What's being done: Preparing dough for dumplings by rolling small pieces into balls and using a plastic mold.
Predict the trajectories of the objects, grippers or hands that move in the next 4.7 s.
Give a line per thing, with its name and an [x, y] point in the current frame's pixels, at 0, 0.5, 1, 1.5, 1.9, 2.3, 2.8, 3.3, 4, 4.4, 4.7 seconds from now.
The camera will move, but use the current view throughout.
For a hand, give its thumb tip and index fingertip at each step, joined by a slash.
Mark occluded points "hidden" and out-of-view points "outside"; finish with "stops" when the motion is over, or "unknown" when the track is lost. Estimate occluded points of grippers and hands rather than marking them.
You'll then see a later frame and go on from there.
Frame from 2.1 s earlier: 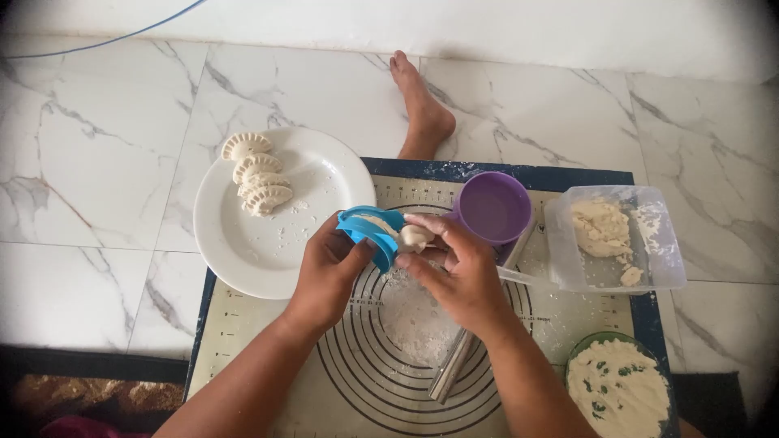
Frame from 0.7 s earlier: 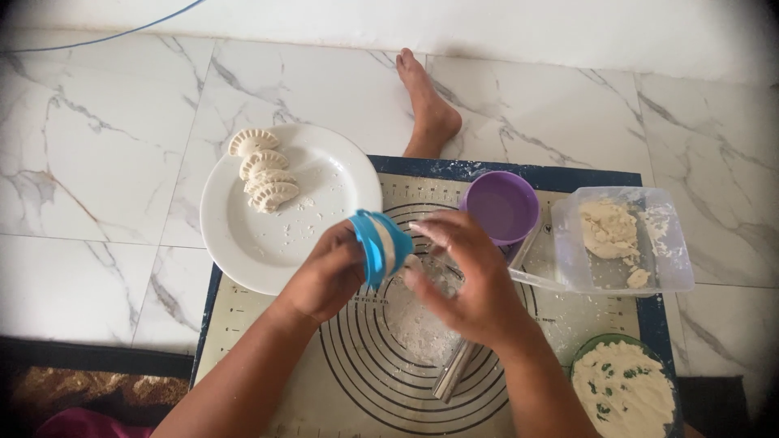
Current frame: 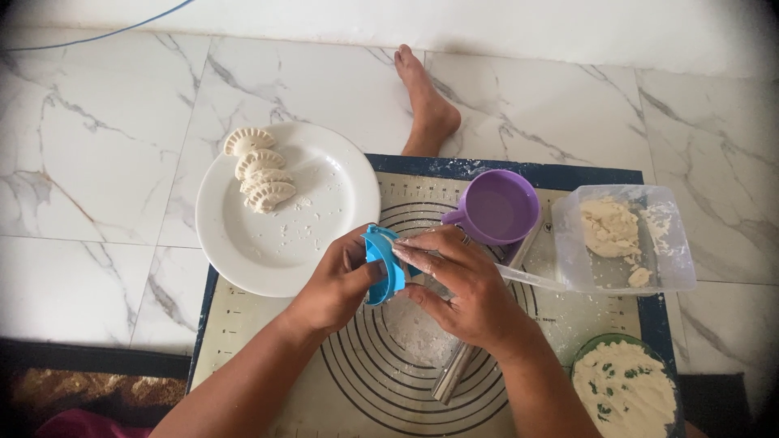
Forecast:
blue plastic dumpling mold: [382, 264] [381, 255] [366, 231] [354, 221] [355, 222] [344, 218] stops
small ball of dough: hidden hidden [398, 263] [392, 260] [386, 258] [418, 251] [442, 272] [422, 248] [444, 262] [423, 254] [443, 254]
left hand: [385, 271]/[395, 259] [382, 254]/[390, 244] [350, 229]/[372, 222] [339, 223]/[357, 207] [342, 221]/[356, 210] [328, 217]/[341, 205] stops
right hand: [402, 286]/[392, 252] [400, 270]/[394, 254] [410, 255]/[410, 244] [401, 277]/[401, 236] [401, 260]/[396, 240] [411, 250]/[406, 211] [445, 218]/[450, 261] [448, 209]/[421, 208] [449, 216]/[442, 249] [439, 220]/[422, 223] [444, 217]/[429, 212]

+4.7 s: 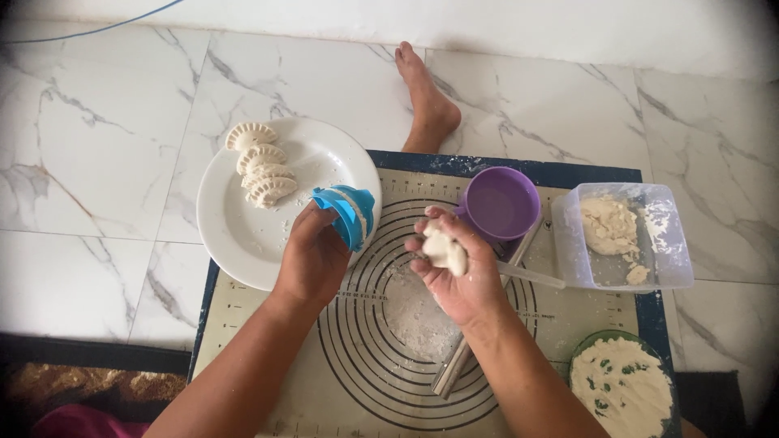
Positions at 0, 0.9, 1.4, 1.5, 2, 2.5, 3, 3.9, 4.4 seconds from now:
blue plastic dumpling mold: [347, 214] [349, 215] [348, 214] [345, 213] [348, 215] [348, 215] [353, 231] [351, 228] [362, 232]
small ball of dough: [444, 251] [426, 245] [451, 276] [448, 280] [442, 248] [450, 258] [453, 267] [426, 269] [419, 262]
left hand: [331, 213]/[344, 198] [332, 214]/[347, 199] [332, 213]/[345, 198] [329, 212]/[344, 197] [331, 216]/[345, 199] [329, 214]/[345, 202] [328, 233]/[340, 224] [327, 227]/[336, 219] [341, 234]/[351, 232]
right hand: [446, 214]/[431, 209] [436, 223]/[422, 206] [452, 210]/[451, 260] [448, 217]/[453, 264] [451, 211]/[432, 211] [461, 209]/[450, 246] [450, 222]/[451, 255] [413, 244]/[420, 275] [417, 251]/[410, 229]

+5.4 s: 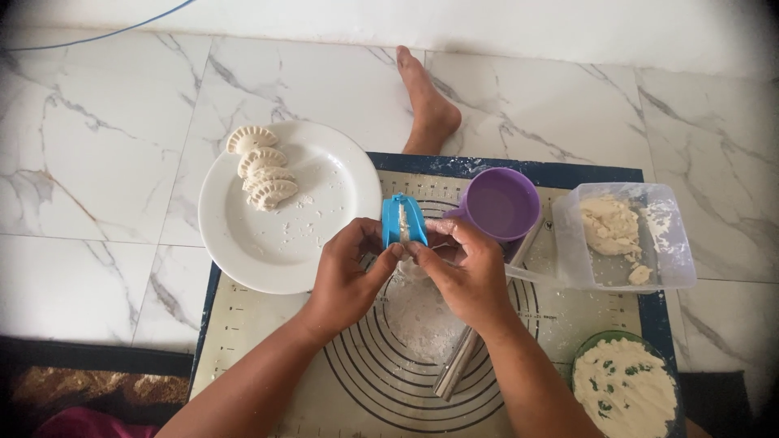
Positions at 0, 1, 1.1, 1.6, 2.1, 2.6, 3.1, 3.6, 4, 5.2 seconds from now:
blue plastic dumpling mold: [403, 223] [416, 206] [416, 207] [421, 213] [394, 198] [233, 130] [116, 132] [128, 132] [146, 137] [295, 150]
small ball of dough: [409, 268] [409, 268] [409, 268] [409, 268] [409, 268] [409, 268] [409, 268] [409, 268] [409, 268] [449, 260]
crimped dumpling: [403, 223] [414, 228] [413, 229] [424, 243] [419, 246] [436, 244] [305, 232] [268, 211] stops
left hand: [397, 250]/[394, 239] [388, 245]/[399, 228] [387, 248]/[397, 229] [391, 256]/[398, 233] [370, 225]/[378, 211] [218, 165]/[218, 156] [113, 169]/[116, 157] [120, 169]/[126, 153] [141, 173]/[142, 158] [272, 178]/[277, 167]
right hand: [407, 250]/[416, 231] [391, 247]/[421, 209] [392, 248]/[421, 211] [393, 250]/[426, 224] [405, 256]/[425, 231] [423, 262]/[436, 227] [304, 243]/[320, 218] [290, 211]/[293, 193] [321, 194]/[325, 169] [457, 237]/[431, 247]

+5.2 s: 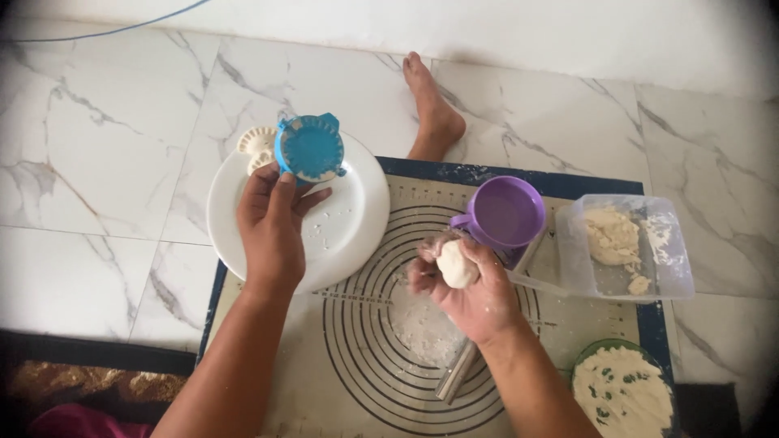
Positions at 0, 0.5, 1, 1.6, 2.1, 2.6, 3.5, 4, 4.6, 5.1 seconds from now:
blue plastic dumpling mold: [309, 148] [319, 152] [357, 173] [363, 178] [366, 178] [379, 194] [425, 232] [433, 232] [440, 233] [434, 226]
small ball of dough: [456, 263] [461, 289] [450, 267] [441, 268] [426, 278] [419, 288] stops
clear plastic spatula: [519, 279] [519, 279] [519, 279] [519, 279] [519, 279] [462, 262] [458, 240] [453, 239] stops
left hand: [286, 175]/[290, 164] [296, 176]/[300, 164] [324, 190]/[330, 186] [329, 195]/[341, 187] [332, 194]/[344, 187] [343, 204]/[358, 191] [400, 252]/[409, 235] [420, 266]/[424, 197] [422, 269]/[429, 203] [420, 260]/[420, 197]
right hand: [466, 240]/[440, 249] [458, 243]/[466, 279] [451, 240]/[444, 243] [442, 240]/[430, 237] [410, 259]/[416, 269] [475, 283]/[476, 255] [460, 254]/[460, 224] stops

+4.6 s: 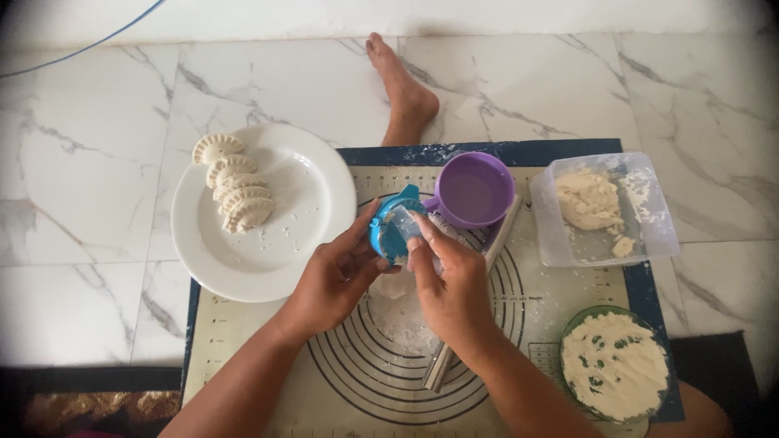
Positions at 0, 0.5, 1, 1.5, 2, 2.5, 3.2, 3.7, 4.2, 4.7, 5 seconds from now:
clear plastic spatula: [410, 229] [411, 228] [406, 230] [414, 225] [405, 231] [402, 234] [397, 242] [391, 250] [414, 234] [403, 240] [409, 235]
left hand: [384, 266]/[380, 197] [382, 257]/[372, 191] [387, 260]/[377, 195] [388, 260]/[378, 195] [380, 253]/[372, 193] [376, 257]/[374, 200] [370, 255]/[373, 199] [360, 247]/[369, 201] [368, 240]/[370, 195] [373, 245]/[375, 203] [375, 245]/[373, 203]
right hand: [412, 242]/[411, 216] [418, 245]/[415, 216] [410, 245]/[409, 218] [420, 241]/[416, 215] [414, 247]/[409, 219] [410, 247]/[401, 223] [410, 253]/[398, 234] [408, 262]/[390, 244] [421, 242]/[411, 224] [411, 250]/[399, 234] [418, 244]/[410, 226]

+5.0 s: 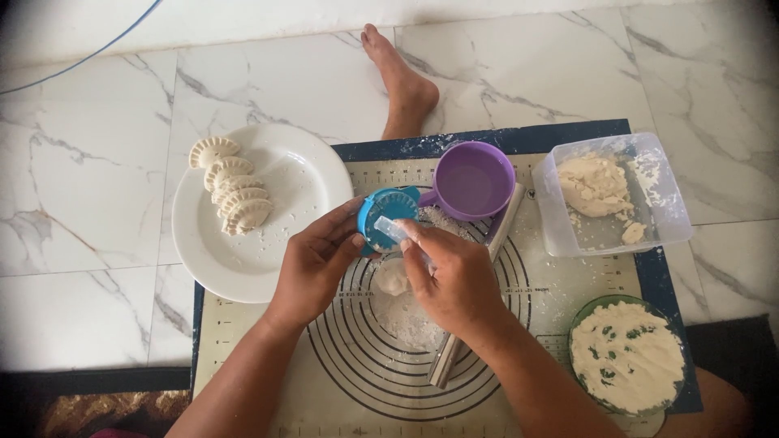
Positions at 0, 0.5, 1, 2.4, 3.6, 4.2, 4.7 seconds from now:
blue plastic dumpling mold: [387, 219] [385, 216] [394, 226] [376, 214] [371, 215] [378, 214] [383, 213]
clear plastic spatula: [394, 232] [395, 233] [396, 226] [380, 244] [380, 251] [394, 238] [396, 237]
left hand: [368, 242]/[365, 200] [364, 242]/[361, 199] [373, 247]/[374, 204] [353, 247]/[352, 203] [347, 241]/[346, 209] [349, 232]/[347, 195] [361, 242]/[355, 201]
right hand: [409, 239]/[400, 222] [412, 241]/[399, 226] [409, 237]/[403, 218] [399, 255]/[384, 236] [409, 270]/[390, 243] [414, 247]/[397, 227] [417, 247]/[405, 232]

